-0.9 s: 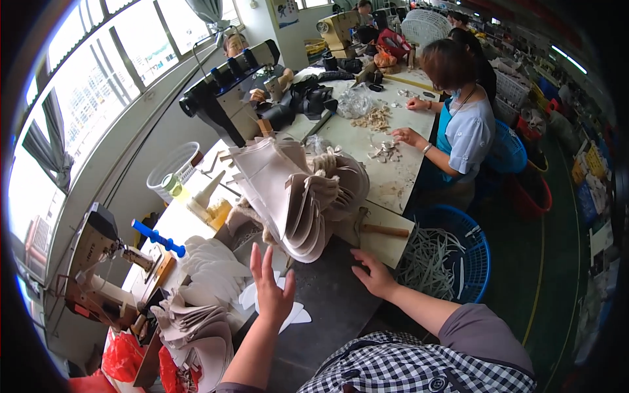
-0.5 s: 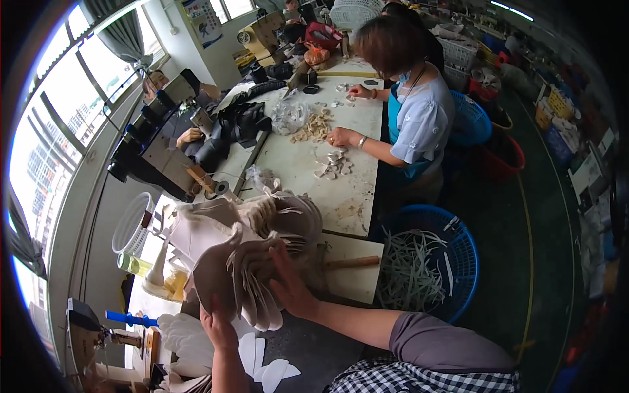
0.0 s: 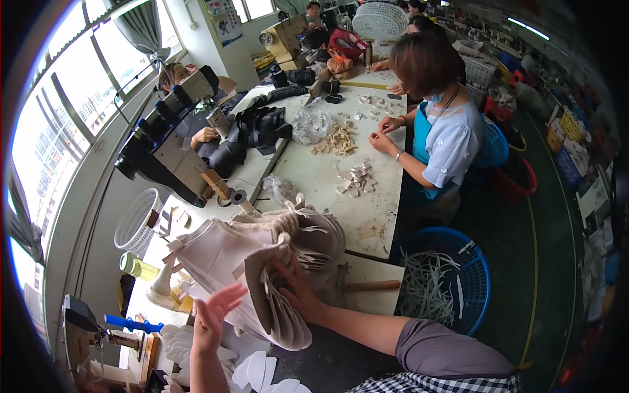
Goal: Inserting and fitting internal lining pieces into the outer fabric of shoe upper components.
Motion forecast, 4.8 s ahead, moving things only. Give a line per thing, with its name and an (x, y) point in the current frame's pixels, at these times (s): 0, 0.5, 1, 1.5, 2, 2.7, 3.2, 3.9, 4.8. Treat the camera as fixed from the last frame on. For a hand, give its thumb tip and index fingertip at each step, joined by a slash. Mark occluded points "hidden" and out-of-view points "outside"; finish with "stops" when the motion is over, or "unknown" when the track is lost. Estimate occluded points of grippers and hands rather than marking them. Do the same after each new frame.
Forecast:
stack of beige fleece-lined shoe uppers: (246, 275) (243, 282) (255, 289) stops
left hand: (201, 298)/(234, 286) (258, 286)/(253, 266) (285, 388)/(279, 377) outside outside outside outside outside outside
right hand: (277, 294)/(274, 262) (281, 287)/(277, 263) (331, 355)/(318, 342) (357, 365)/(336, 365) (340, 384)/(326, 380) outside outside outside (299, 383)/(291, 384)

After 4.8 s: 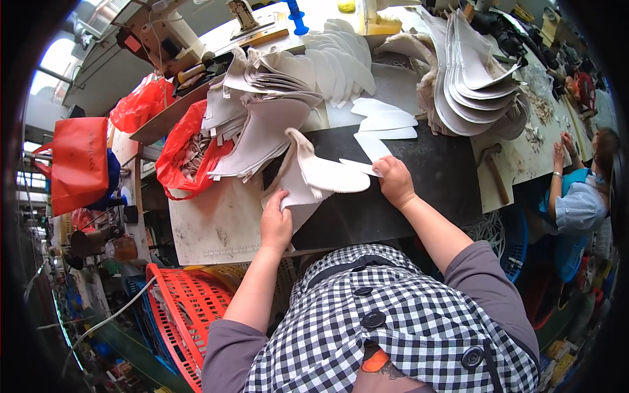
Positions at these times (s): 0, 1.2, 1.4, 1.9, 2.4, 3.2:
left hand: (284, 209)/(284, 191) (288, 209)/(291, 195) (295, 217)/(295, 196) (292, 230)/(298, 195) (300, 234)/(299, 195) (305, 234)/(296, 229)
right hand: (377, 171)/(377, 161) (327, 202)/(321, 197) (333, 196)/(325, 194) (333, 193)/(324, 190) (334, 193)/(325, 192) (325, 193)/(322, 192)

